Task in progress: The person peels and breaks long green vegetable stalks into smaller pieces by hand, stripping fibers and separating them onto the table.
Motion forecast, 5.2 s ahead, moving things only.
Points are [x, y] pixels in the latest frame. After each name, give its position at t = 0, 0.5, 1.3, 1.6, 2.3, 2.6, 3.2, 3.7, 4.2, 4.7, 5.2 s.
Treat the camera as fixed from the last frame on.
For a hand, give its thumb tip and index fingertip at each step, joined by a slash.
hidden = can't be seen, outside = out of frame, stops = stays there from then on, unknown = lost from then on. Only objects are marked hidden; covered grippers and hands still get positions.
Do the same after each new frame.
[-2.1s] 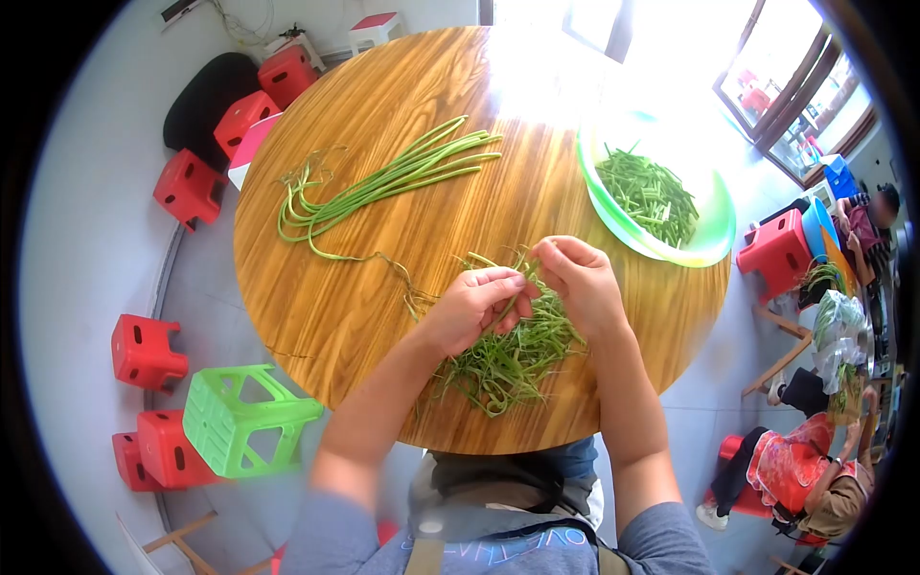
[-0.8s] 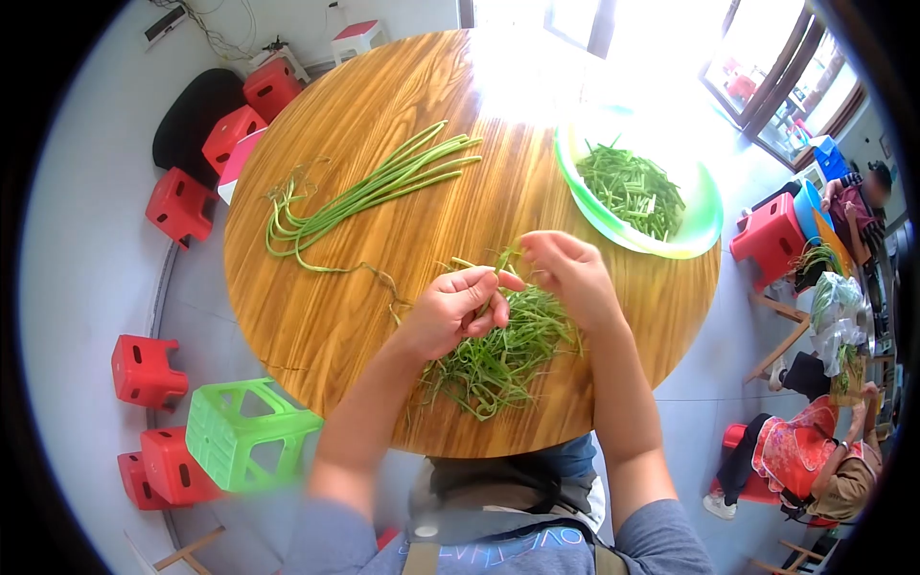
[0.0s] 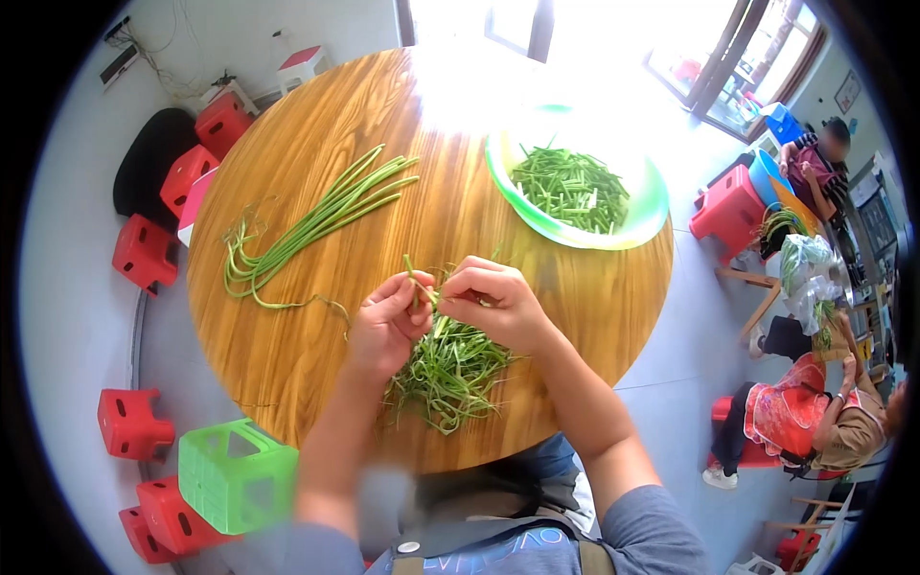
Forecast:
short green garlic scape stalk: [418, 283] [380, 264] [443, 292] [430, 294] [427, 288] [431, 290] [428, 291] [425, 293] [440, 294] [432, 277] [434, 280]
left hand: [405, 280]/[424, 277] [371, 267]/[393, 263] [437, 301]/[452, 313] [427, 297]/[437, 315] [422, 294]/[434, 303] [433, 292]/[438, 309] [416, 289]/[436, 300] [413, 304]/[429, 311] [436, 314]/[441, 307] [436, 305]/[432, 302] [426, 294]/[423, 285]
right hand: [448, 308]/[449, 302] [437, 355]/[438, 348] [453, 269]/[444, 271] [438, 292]/[435, 282] [441, 288]/[439, 273] [439, 287]/[431, 287] [443, 295]/[440, 282] [445, 280]/[425, 289] [442, 271]/[425, 277] [440, 284]/[440, 277] [444, 285]/[446, 281]

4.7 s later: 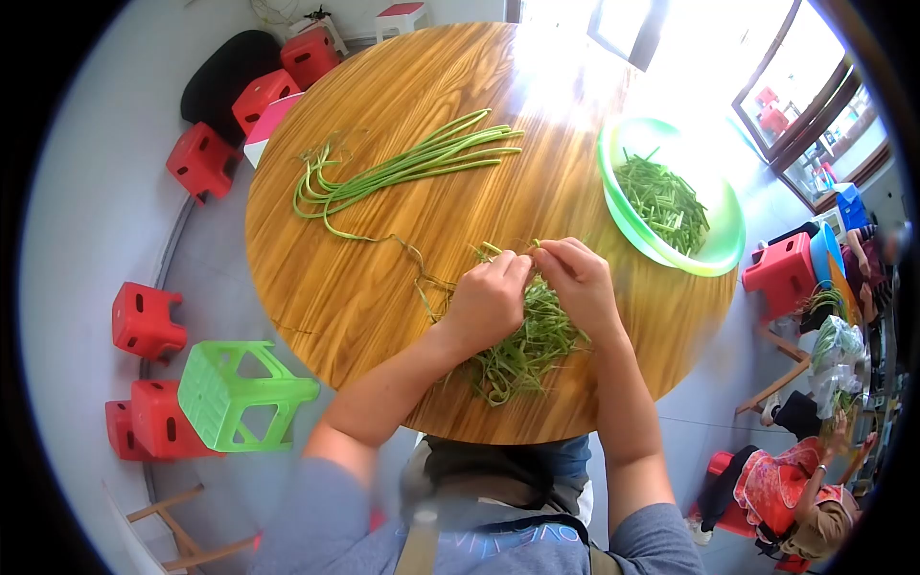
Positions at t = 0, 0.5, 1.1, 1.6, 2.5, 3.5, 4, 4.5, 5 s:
short green garlic scape stalk: [530, 247] [533, 250] [615, 231] hidden hidden hidden hidden hidden hidden
long green garlic scape stalk: hidden hidden hidden hidden [416, 187] [234, 14] [562, 226] [558, 243] [550, 236]
left hand: [527, 276]/[523, 271] [520, 262]/[521, 252] [542, 305]/[541, 279] [546, 309]/[546, 287] [475, 173]/[467, 168] unknown
right hand: [538, 256]/[538, 249] [543, 258]/[544, 254] [632, 231]/[618, 221] [657, 220]/[651, 200] [563, 235]/[564, 230] [565, 234]/[563, 230] [581, 225]/[565, 228] [599, 219]/[575, 217] [605, 219]/[579, 219]

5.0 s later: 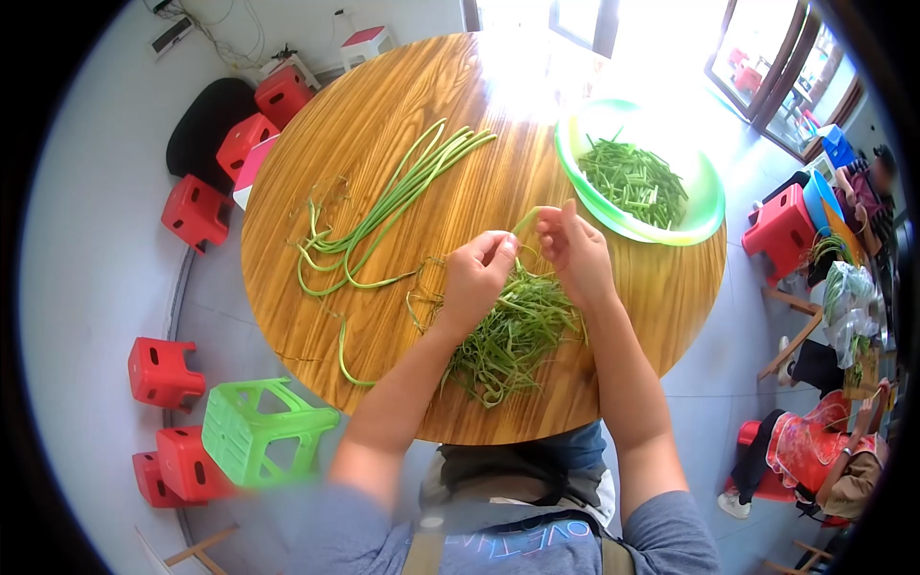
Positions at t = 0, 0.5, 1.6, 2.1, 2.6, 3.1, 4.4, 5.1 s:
long green garlic scape stalk: [513, 234] [510, 241] [513, 237] [509, 233] [511, 249] [511, 253] [520, 241] [509, 252]
right hand: [564, 207]/[540, 213] [559, 208]/[534, 208] [529, 233]/[524, 228] [571, 215]/[573, 206] [534, 229]/[539, 216] [527, 238]/[531, 232] [543, 220]/[528, 218] [528, 243]/[525, 230]

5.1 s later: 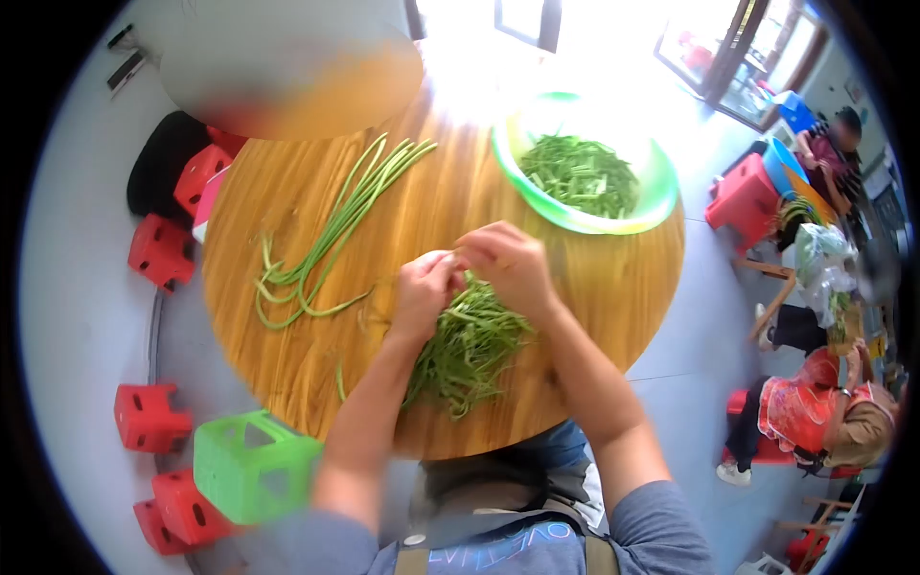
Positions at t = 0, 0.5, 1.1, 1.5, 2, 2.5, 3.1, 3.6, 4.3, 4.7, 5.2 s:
long green garlic scape stalk: [451, 264] [450, 264] [414, 250] [443, 258] [466, 269] [446, 257] [422, 245] [424, 250] [468, 264] [444, 263] [451, 268]
left hand: [452, 253]/[465, 264] [446, 256]/[460, 266] [405, 235]/[428, 232] [437, 245]/[459, 250] [458, 257]/[475, 260] [422, 243]/[439, 236] [412, 234]/[433, 229] [417, 239]/[436, 247] [468, 263]/[479, 273] [447, 255]/[456, 271] [444, 246]/[469, 254]
right hand: [468, 253]/[464, 241] [471, 258]/[467, 249] [470, 251]/[468, 254] [550, 193]/[533, 186] [485, 249]/[489, 243] [476, 290]/[472, 278] [611, 294]/[600, 295] [464, 290]/[468, 284] [485, 226]/[479, 227] [448, 271]/[445, 259] [535, 198]/[524, 188]

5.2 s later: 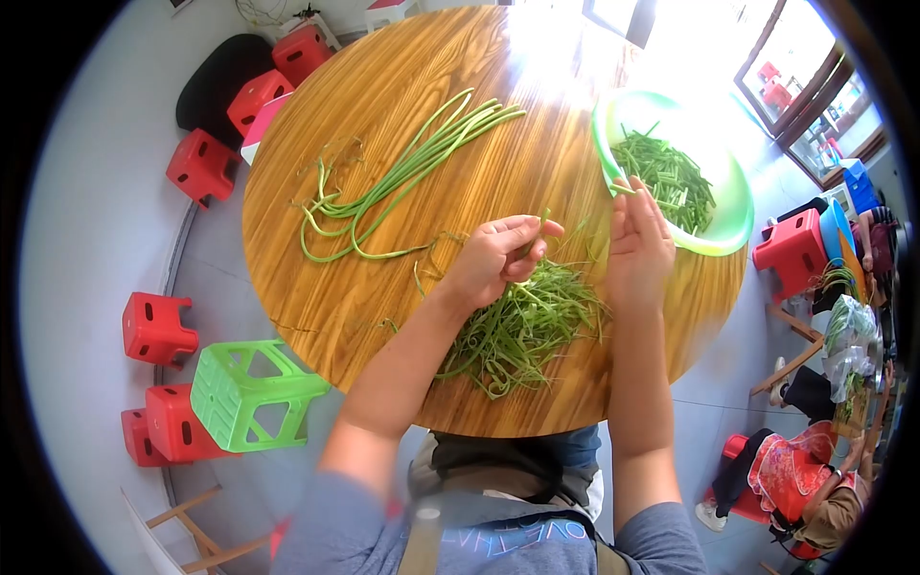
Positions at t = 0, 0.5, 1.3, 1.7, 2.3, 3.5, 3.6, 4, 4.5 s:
long green garlic scape stalk: [535, 241] [548, 245] [551, 248] [547, 241] [539, 232] [523, 241] [516, 238] [481, 208] [500, 205]
left hand: [533, 216]/[556, 231] [544, 240]/[563, 241] [546, 239]/[559, 251] [542, 235]/[549, 249] [528, 222]/[539, 232] [522, 211]/[537, 212] [511, 202]/[527, 201] [470, 184]/[490, 178] [491, 193]/[508, 176]
right hand: [639, 194]/[627, 180] [657, 190]/[660, 172] [574, 216]/[562, 214] [562, 222]/[561, 210] [566, 236]/[567, 223] [541, 238]/[541, 229] [544, 244]/[544, 235] [598, 335]/[590, 328] [540, 301]/[523, 285]

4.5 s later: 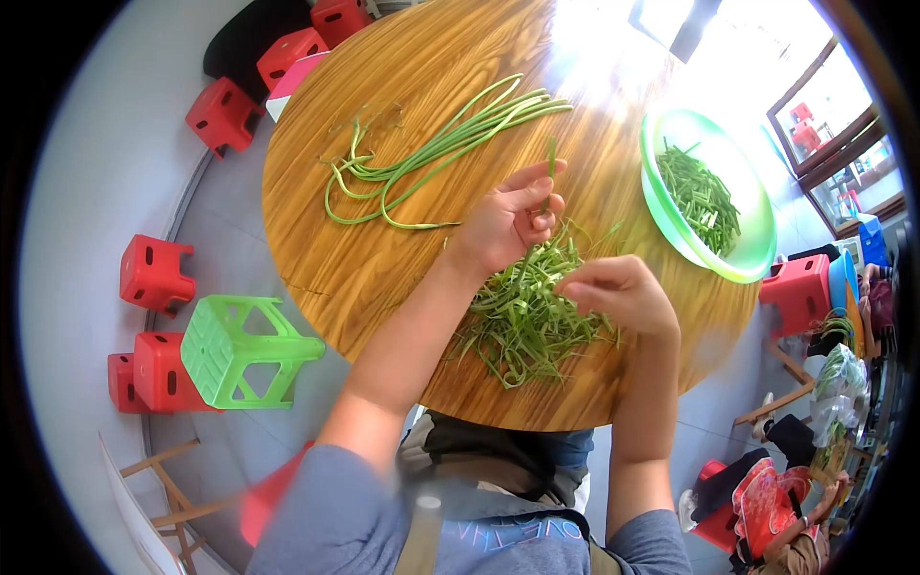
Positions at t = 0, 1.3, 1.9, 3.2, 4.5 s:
long green garlic scape stalk: [548, 194] [569, 237] [569, 213] [549, 208] [557, 207]
left hand: [542, 181]/[560, 167] [581, 228]/[587, 245] [568, 200]/[590, 203] [547, 191]/[568, 188] [554, 197]/[576, 195]
right hand: [575, 297]/[560, 278] [583, 235]/[587, 219] [665, 209]/[659, 208] [577, 288]/[568, 275] [597, 244]/[587, 241]

